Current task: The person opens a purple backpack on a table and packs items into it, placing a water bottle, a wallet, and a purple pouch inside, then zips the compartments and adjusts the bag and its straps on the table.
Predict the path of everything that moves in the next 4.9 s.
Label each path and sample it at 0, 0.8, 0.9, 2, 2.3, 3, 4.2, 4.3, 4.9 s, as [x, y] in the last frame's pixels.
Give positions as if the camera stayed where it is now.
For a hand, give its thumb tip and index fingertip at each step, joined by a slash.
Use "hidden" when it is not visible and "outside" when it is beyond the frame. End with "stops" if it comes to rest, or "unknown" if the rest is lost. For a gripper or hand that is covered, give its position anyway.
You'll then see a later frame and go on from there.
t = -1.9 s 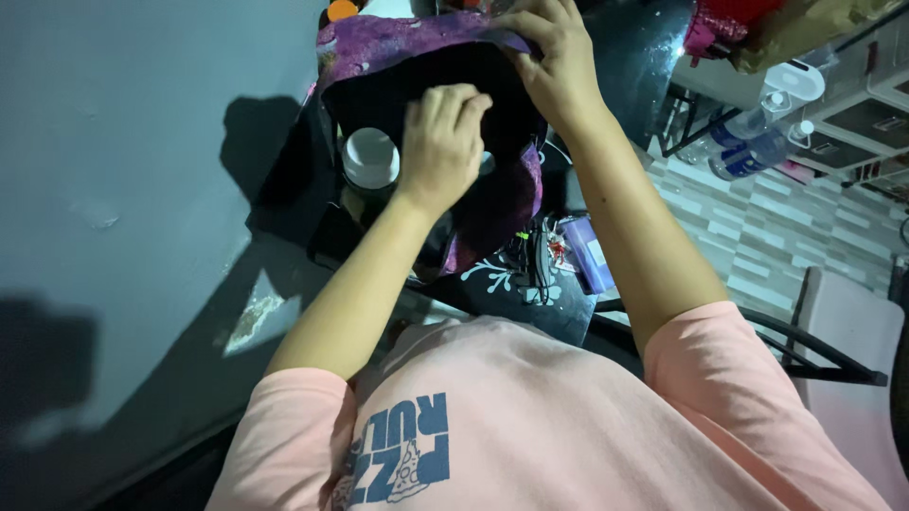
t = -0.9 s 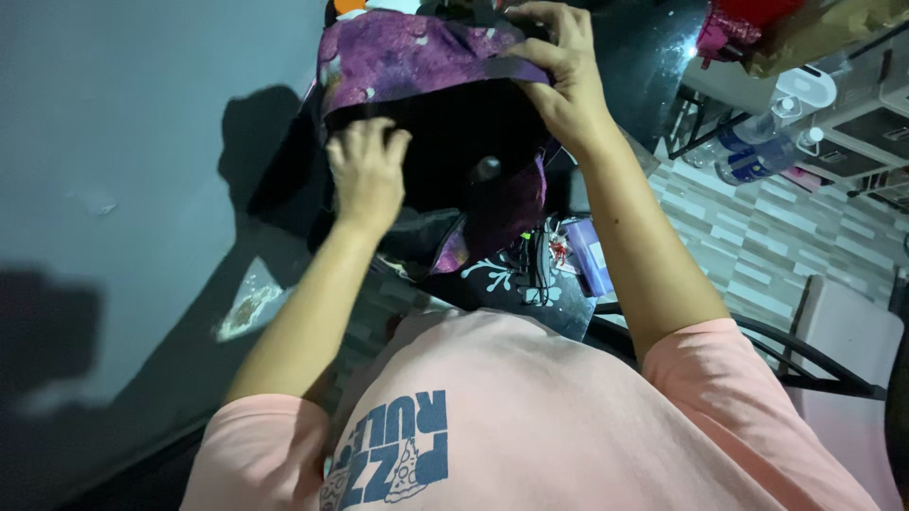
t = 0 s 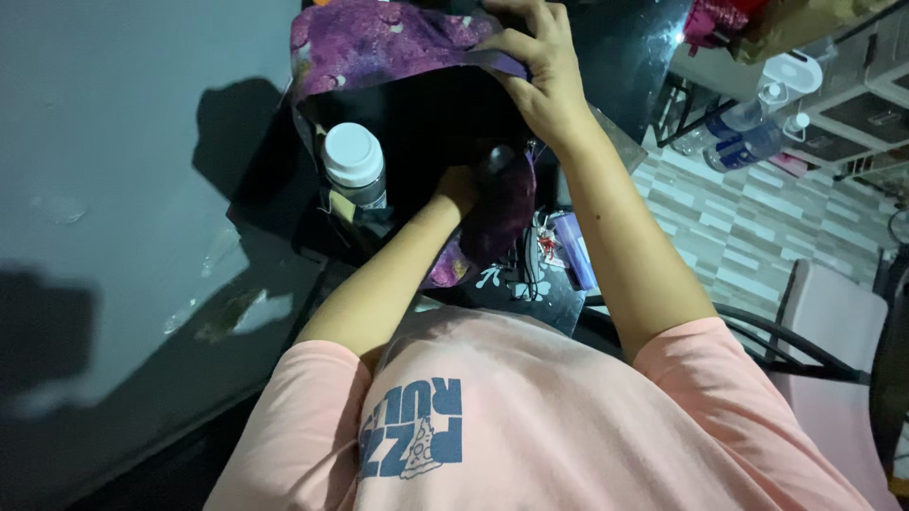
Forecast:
purple galaxy-print backpack: [419, 128] [417, 123] [414, 126] [431, 121] [433, 124] [423, 136] [432, 144] stops
brown wallet: [619, 142] hidden hidden [575, 125] [568, 128] [614, 88] [464, 171] [465, 172] [453, 184]
left hand: [485, 180]/[479, 182] [468, 88]/[476, 13] [459, 86]/[465, 2] [425, 117]/[454, 24] [424, 118]/[455, 29] [427, 112]/[447, 27] unknown
right hand: [481, 67]/[478, 48] [495, 86]/[477, 57] [494, 88]/[479, 60] [573, 162]/[597, 113] [567, 165]/[592, 111] [593, 123]/[642, 62] [435, 183]/[469, 174] [437, 183]/[469, 177] [428, 200]/[438, 200]

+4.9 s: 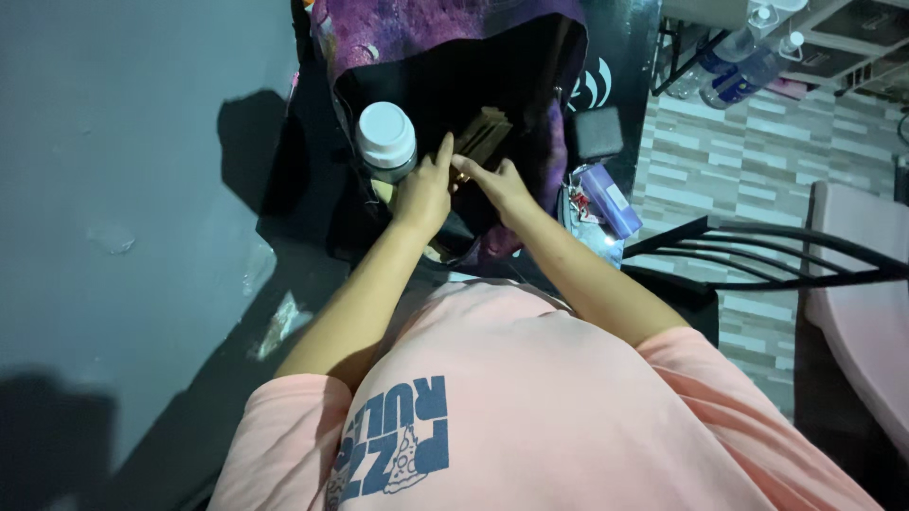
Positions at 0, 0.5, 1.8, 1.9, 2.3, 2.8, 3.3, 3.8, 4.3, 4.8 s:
purple galaxy-print backpack: [454, 106] [452, 115] [460, 129] [460, 129] [460, 129] [460, 129] [466, 120] [488, 119] stops
clear water bottle with white cap: [386, 142] [386, 142] [369, 162] [369, 158] [361, 157] [352, 160] [394, 138] stops
brown wallet: [480, 142] [472, 154] [461, 187] [459, 184] [454, 181] [447, 171] [460, 166] [492, 154] stops
black box: [596, 133] [596, 133] [596, 133] [596, 133] [596, 133] [596, 133] [596, 133] [596, 133] [596, 133] [614, 121]
left hand: [446, 183]/[448, 130] [436, 187]/[443, 138] [420, 197]/[412, 180] [415, 198]/[410, 180] [409, 197]/[408, 181] [400, 188]/[400, 182] [449, 184]/[455, 172] [451, 361]/[451, 329] [465, 395]/[465, 375] [477, 354]/[479, 334]
right hand: [457, 164]/[465, 164] [537, 220]/[534, 175] [480, 209]/[463, 186] [478, 202]/[464, 183] [489, 180]/[476, 173] [483, 159]/[482, 151] [505, 140]/[494, 115] [534, 179]/[524, 159] [669, 139]/[669, 121] [618, 135]/[637, 95]

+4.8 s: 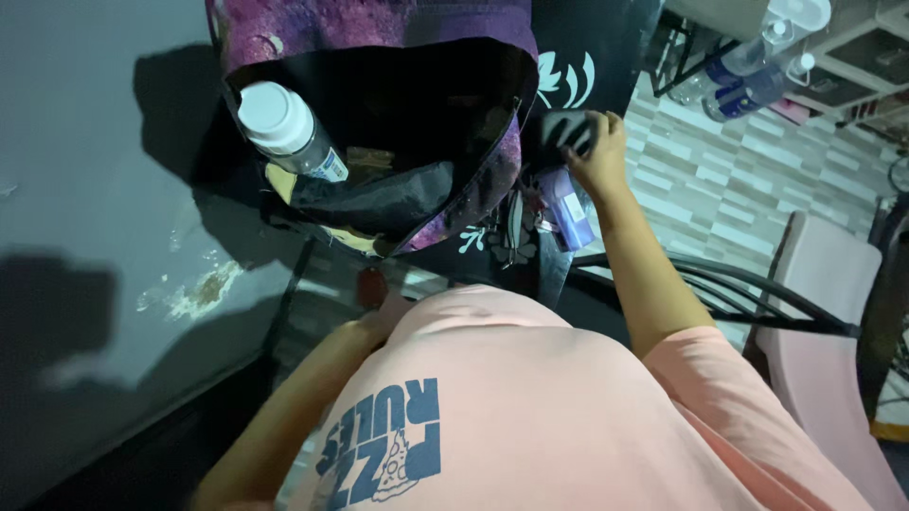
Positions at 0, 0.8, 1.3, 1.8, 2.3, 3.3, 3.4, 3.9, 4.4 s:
purple galaxy-print backpack: [381, 106] [381, 106] [356, 83] [363, 73] [398, 63] [409, 77] [407, 79] [384, 94] [367, 103]
black box: [567, 133] [535, 117] [548, 104] [554, 52] [377, 104] [363, 125] stops
left hand: [389, 354]/[396, 333] [427, 211]/[419, 206] [432, 178]/[429, 165] [422, 133]/[420, 96] [366, 175]/[367, 154] [364, 187]/[368, 165] [364, 187]/[369, 165] [386, 188]/[391, 166] [408, 193]/[399, 167]
right hand: [569, 149]/[592, 111] [516, 130]/[569, 123] [533, 110]/[582, 86] [536, 112]/[612, 25] [414, 142]/[388, 64] [387, 157]/[365, 112] [385, 160]/[363, 111] [400, 182]/[385, 152] [549, 142]/[546, 120]

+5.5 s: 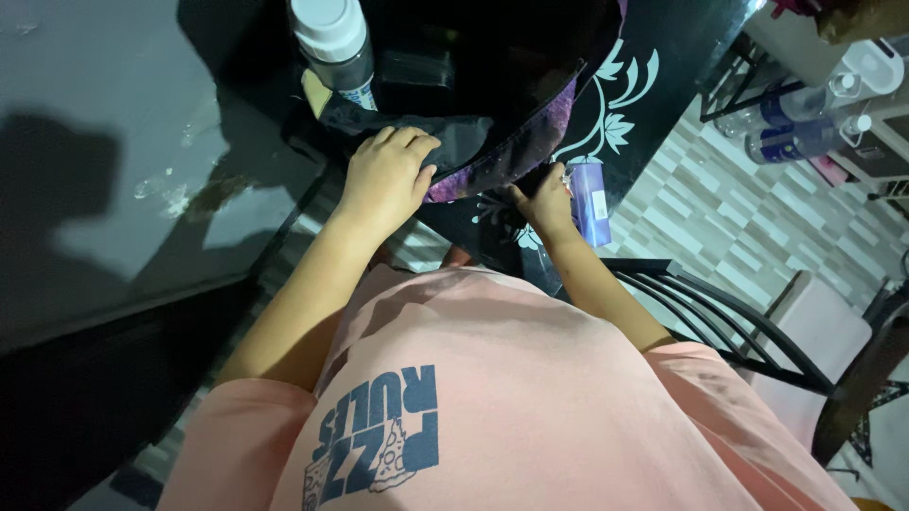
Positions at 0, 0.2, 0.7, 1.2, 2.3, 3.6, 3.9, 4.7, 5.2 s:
purple galaxy-print backpack: [447, 71] [448, 71] [456, 71] [443, 69] outside [447, 23] [443, 21] [435, 44] [430, 50]
black charger with coiled cable and green tie: [528, 199] [529, 198] [534, 200] [641, 138] outside [462, 48] [460, 34] stops
purple plastic case: [591, 202] [591, 202] [591, 202] [591, 202] [591, 202] [591, 202] [591, 202] [582, 167] [630, 126]
left hand: [430, 170]/[433, 144] [430, 170]/[433, 144] [425, 169]/[429, 145] [421, 164]/[429, 136] [421, 134]/[436, 94] [419, 143]/[433, 111] [428, 142]/[439, 121] [438, 148]/[442, 142] [431, 152]/[437, 145]
right hand: [512, 190]/[551, 170] [511, 186]/[552, 167] [520, 194]/[563, 172] [609, 166]/[680, 119] [466, 56]/outside [480, 102]/[498, 34] [560, 76]/[573, 35] [557, 197]/[606, 158] [617, 156]/[643, 128]

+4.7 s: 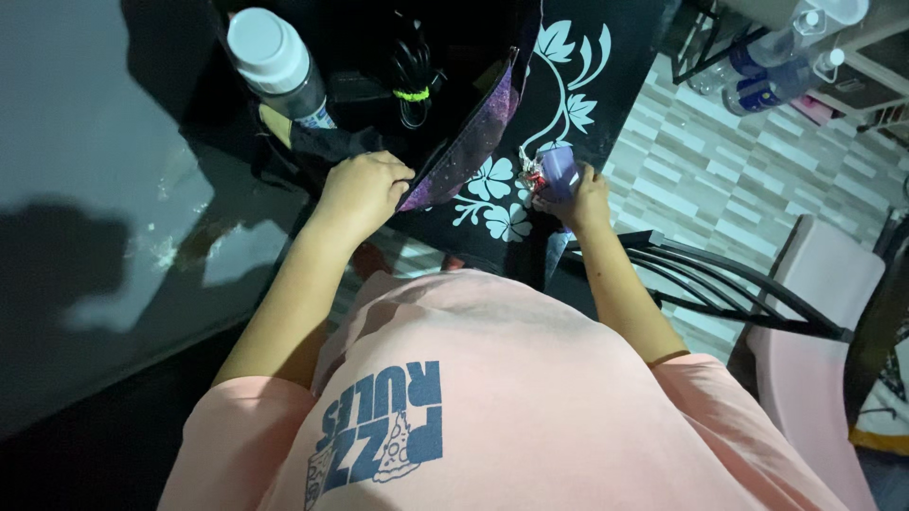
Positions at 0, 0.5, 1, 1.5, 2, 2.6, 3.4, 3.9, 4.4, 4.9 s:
purple galaxy-print backpack: [386, 82] [382, 89] [386, 64] [408, 45] [406, 59] [407, 65] [395, 76] [383, 80] [381, 85] [391, 81]
purple plastic case: [560, 175] [598, 133] [425, 36] outside outside [359, 94] [340, 109] stops
keys with red keychain: [534, 180] [534, 180] [534, 180] [534, 180] [534, 180] [534, 180] [534, 180] [529, 164] [536, 173] [550, 154]
left hand: [405, 183]/[409, 176] [398, 188]/[404, 179] [396, 185]/[407, 168] [392, 182]/[406, 165] [368, 182]/[402, 170] [369, 186]/[402, 176] [365, 190]/[400, 173] [364, 183]/[389, 168] stops
right hand: [540, 206]/[584, 162] [593, 161]/[614, 130] [477, 74]/outside [342, 28]/outside [359, 43]/outside [381, 123]/[395, 89] [567, 129]/[571, 129] [526, 171]/[527, 162] [528, 170]/[532, 161] [551, 142]/[561, 135]

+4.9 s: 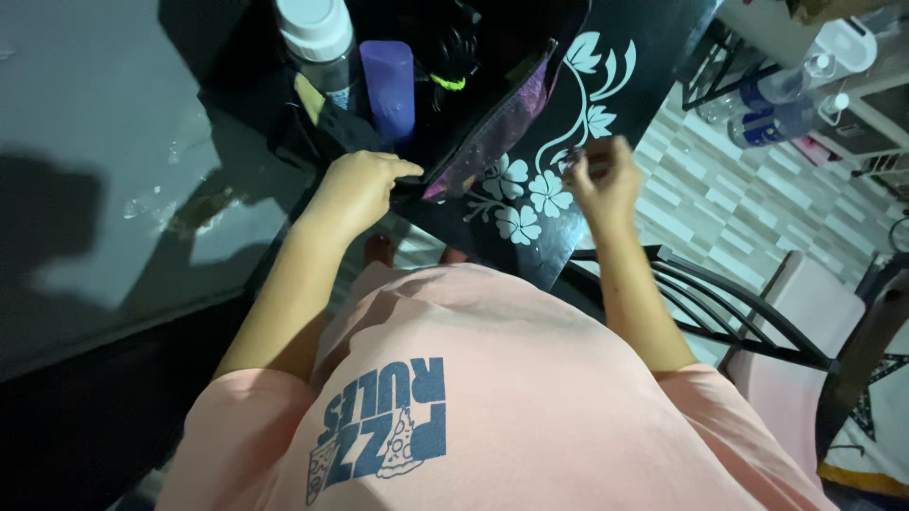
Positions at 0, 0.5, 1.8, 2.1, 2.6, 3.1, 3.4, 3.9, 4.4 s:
purple galaxy-print backpack: [426, 78] [451, 57] [457, 45] [451, 45] [449, 42] [441, 36] [437, 36] [429, 23] outside
keys with red keychain: [579, 169] [549, 74] [419, 54] [419, 52] [415, 53] [393, 31] stops
left hand: [388, 182]/[418, 166] [406, 173]/[407, 70] [404, 173]/[429, 131] [400, 175]/[424, 130] [395, 172]/[421, 131] [393, 165]/[414, 139] [392, 158]/[404, 142] [394, 160]/[389, 141] [396, 164]/[393, 149]
right hand: [580, 156]/[591, 150] [567, 45]/[581, 35] [419, 73]/[422, 55] [421, 73]/[423, 29] [418, 60]/[399, 12] [442, 194]/[430, 171] [437, 188]/[425, 171] [428, 133]/[442, 116] unknown

